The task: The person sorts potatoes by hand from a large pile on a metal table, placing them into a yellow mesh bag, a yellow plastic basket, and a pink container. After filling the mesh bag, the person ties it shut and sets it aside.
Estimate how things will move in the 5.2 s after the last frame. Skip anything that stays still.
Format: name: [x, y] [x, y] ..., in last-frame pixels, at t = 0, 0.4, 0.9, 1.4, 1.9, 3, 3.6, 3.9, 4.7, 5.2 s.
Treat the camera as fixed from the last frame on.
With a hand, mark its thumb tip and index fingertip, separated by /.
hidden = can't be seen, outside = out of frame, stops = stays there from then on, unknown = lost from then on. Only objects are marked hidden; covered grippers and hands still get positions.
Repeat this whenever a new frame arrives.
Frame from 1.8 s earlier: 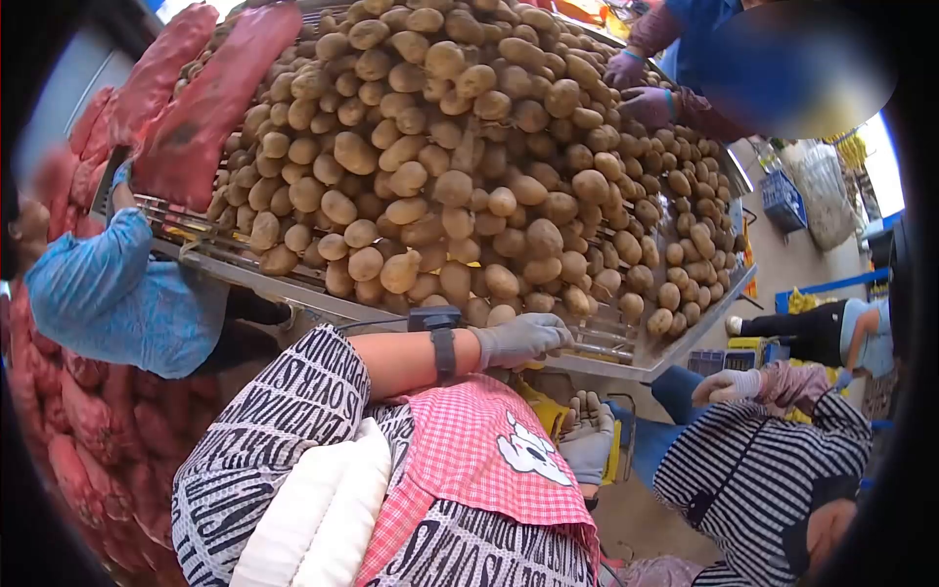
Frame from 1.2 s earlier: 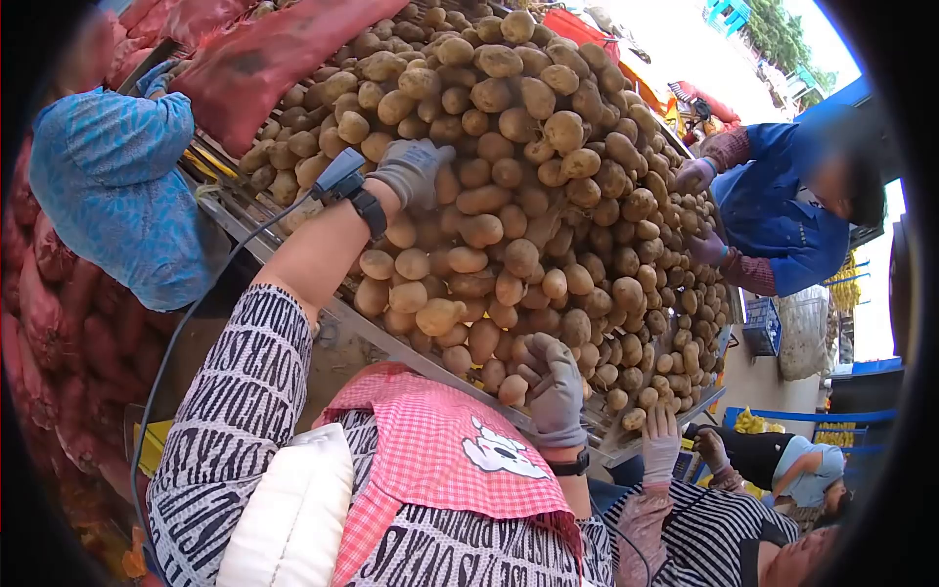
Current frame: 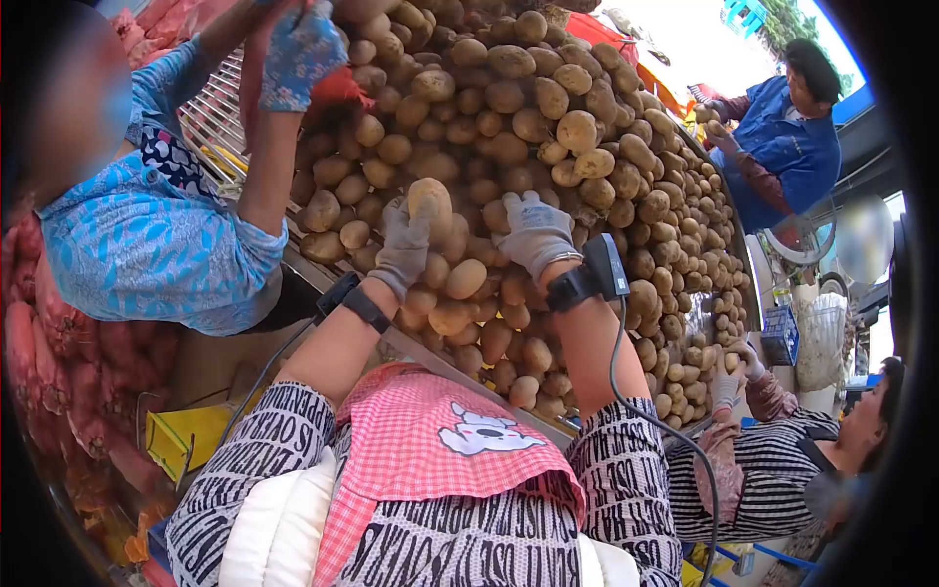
handful of brown potatoes: [430, 205] [429, 209] [496, 232] [492, 250] [424, 292] hidden [606, 404] [604, 483] hidden hidden
handful of brown potatoes: [500, 216] [522, 232] [550, 254] [555, 298] [594, 308] [646, 355] [560, 501] [519, 516] [518, 518] [471, 564]
left hand: [406, 195]/[428, 191] [413, 191]/[435, 195] [516, 257]/[491, 221] [464, 226]/[503, 231] [382, 241]/[439, 271] [742, 272]/[735, 283] [640, 354]/[627, 413] [652, 461]/[620, 489] [568, 516]/[565, 513] [537, 475]/[550, 472]
right hand: [499, 239]/[510, 203] [509, 247]/[520, 208] [540, 256]/[571, 239] [530, 321]/[575, 285] [593, 325]/[596, 289] [668, 380]/[645, 339] [579, 528]/[576, 495] [542, 529]/[540, 520] [544, 526]/[553, 508] [483, 575]/[491, 564]

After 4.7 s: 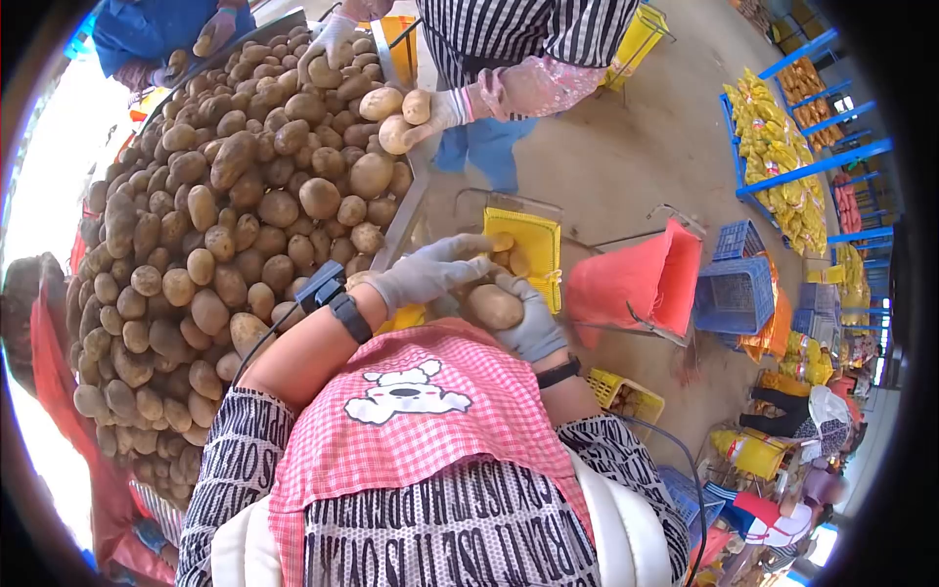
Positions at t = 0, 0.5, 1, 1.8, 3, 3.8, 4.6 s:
handful of brown potatoes: [494, 305] [568, 329] [629, 422] hidden hidden hidden hidden
large oval potato: hidden hidden hidden [251, 354] [289, 443] [279, 424] [554, 241]
pair of brown potatoes: hidden hidden hidden hidden [276, 369] [328, 349] [580, 262]
left hand: [480, 265]/[487, 257] [441, 294]/[443, 273] [423, 312]/[427, 296] [239, 409]/[227, 398] [275, 444]/[279, 412] [258, 444]/[264, 398] [545, 247]/[540, 217]
right hand: [506, 275]/[487, 264] [584, 314]/[571, 306] [620, 414]/[614, 408] [349, 301]/[330, 273] [300, 384]/[268, 356] [345, 299]/[296, 331] [594, 246]/[580, 240]

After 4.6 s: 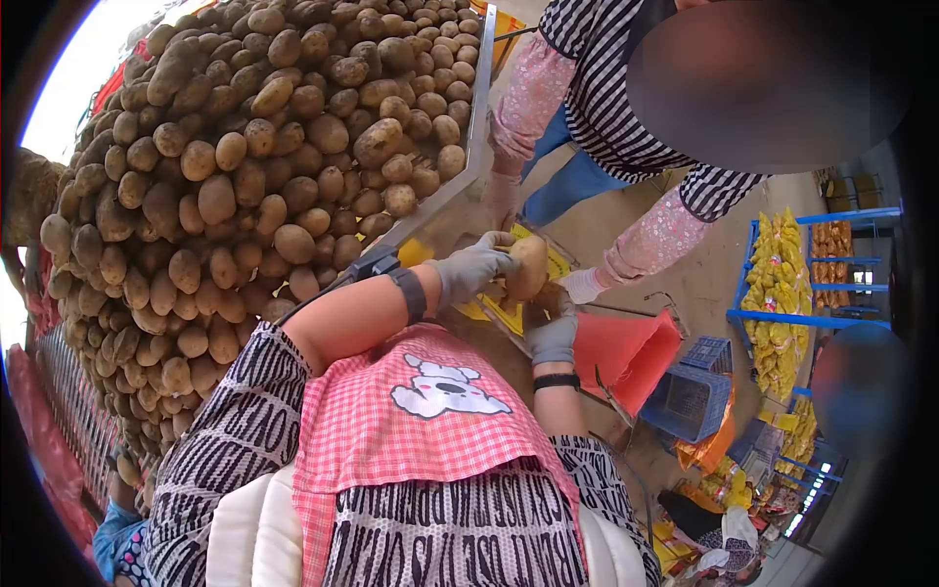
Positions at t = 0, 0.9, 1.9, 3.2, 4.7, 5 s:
yellow mesh bag with label: hidden hidden hidden [381, 325] [571, 342] [612, 374]
left hand: [515, 268]/[521, 244] [416, 269]/[421, 265] [353, 334]/[338, 328] [358, 325]/[364, 324] [536, 376]/[531, 328] [593, 403]/[589, 389]
right hand: [564, 293]/[553, 284] [531, 270]/[520, 265] [463, 396]/[448, 398] [364, 329]/[365, 320] [618, 335]/[611, 323] [684, 362]/[680, 349]

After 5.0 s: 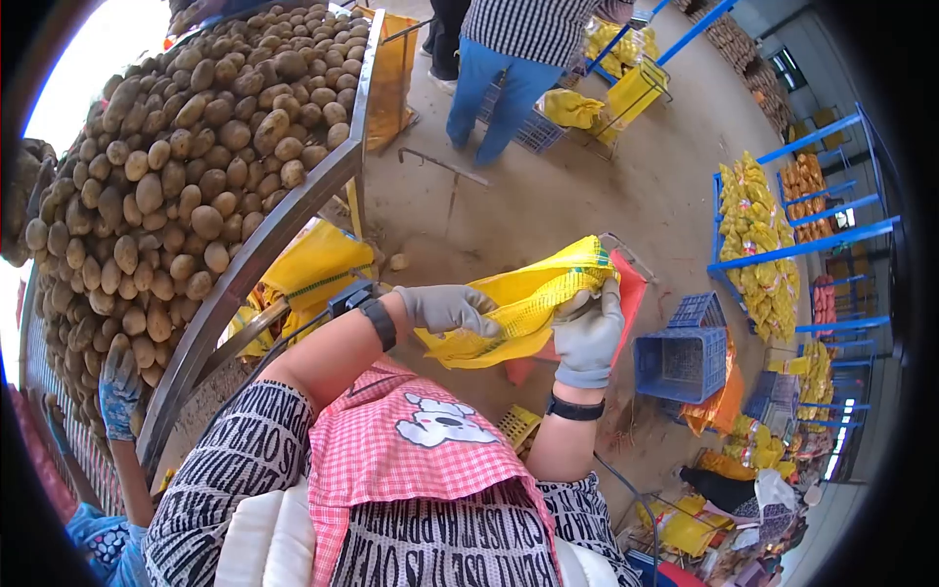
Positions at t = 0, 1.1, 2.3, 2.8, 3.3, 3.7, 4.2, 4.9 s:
yellow mesh bag with label: [521, 305] [486, 307] [496, 241] [452, 265] [444, 265] [450, 251] [470, 164] [483, 58]
left hand: [501, 341]/[505, 332] [478, 245]/[467, 248] [457, 175]/[448, 174] [430, 220]/[425, 215] [423, 217]/[424, 202] [442, 207]/[446, 181] [457, 109]/[483, 85] outside
right hand: [612, 278]/[601, 262] [587, 294]/[581, 292] [546, 216]/[549, 208] [485, 254]/[517, 239] [468, 248]/[470, 239] [451, 216]/[459, 213] [505, 113]/[509, 100] outside

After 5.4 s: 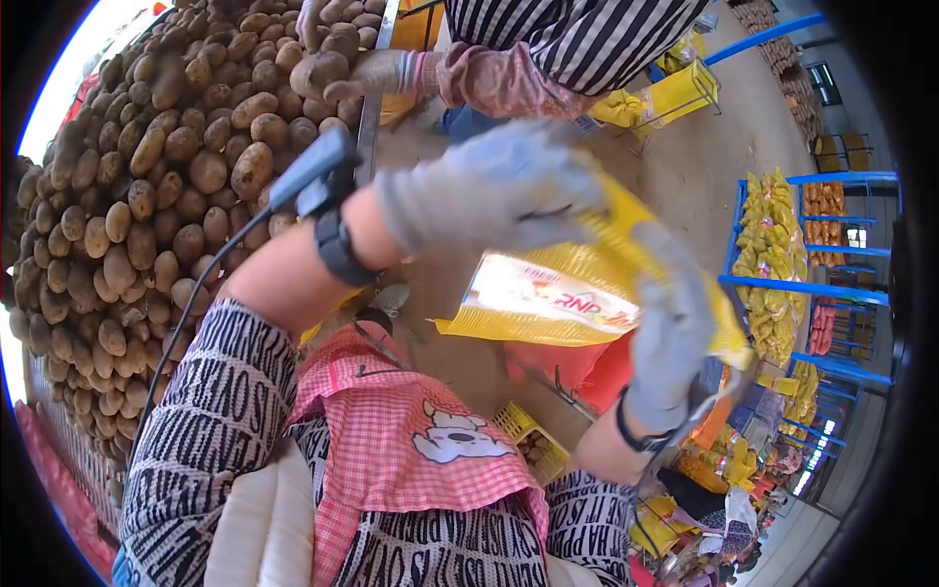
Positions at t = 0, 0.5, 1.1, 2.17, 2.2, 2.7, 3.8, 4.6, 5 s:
yellow mesh bag with label: [565, 286] [445, 313] [456, 221] [454, 240] [453, 244] [457, 274] [466, 294] [215, 357] [215, 357]
left hand: [570, 234]/[589, 212] [409, 283]/[413, 277] [419, 201]/[420, 193] [397, 233]/[395, 219] [394, 234]/[392, 218] [403, 274]/[396, 264] [419, 292]/[413, 281] [281, 382]/[283, 368] [208, 369]/[193, 363]
right hand: [642, 279]/[643, 243] [470, 313]/[466, 309] [513, 254]/[522, 234] [487, 306]/[502, 294] [485, 309]/[503, 294] [489, 334]/[502, 337] [477, 347]/[472, 344] [426, 324]/[429, 310] [212, 293]/[210, 263]

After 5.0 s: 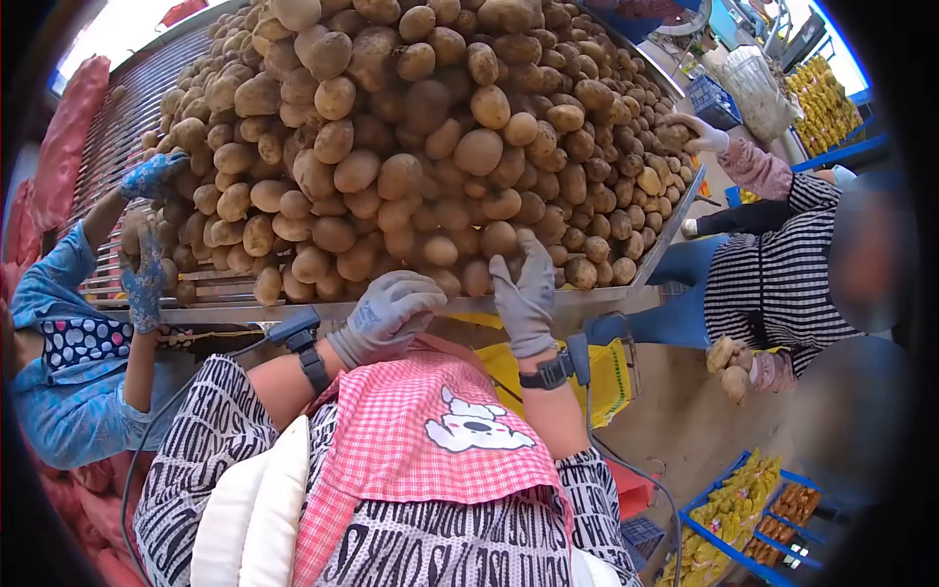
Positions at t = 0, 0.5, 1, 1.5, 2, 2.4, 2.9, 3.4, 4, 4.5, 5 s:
pair of light brown potatoes: hidden [529, 239] [553, 274] [474, 148] [485, 159] [549, 201] [592, 301] [591, 334] [589, 404] [590, 405] hidden
handful of small potatoes: hidden hidden [418, 272] [389, 223] [502, 123] [499, 118] [368, 209] [389, 218] [512, 269] [608, 335] hidden
left hand: [436, 320]/[443, 305] [449, 302]/[457, 265] [421, 272]/[409, 252] [411, 218]/[417, 200] [480, 129]/[513, 106] [484, 130]/[500, 92] [391, 213]/[374, 176] [409, 246]/[391, 198] [508, 271]/[525, 253] [624, 346]/[611, 348] [587, 354]/[590, 350]
right hand: [498, 263]/[521, 240] [526, 246]/[537, 214] [569, 240]/[557, 244] [475, 172]/[482, 125] [474, 178]/[480, 143] [568, 186]/[538, 173] [623, 287]/[583, 265] [619, 321]/[581, 303] [617, 399]/[588, 379] [613, 413]/[592, 400] [624, 374]/[615, 366]

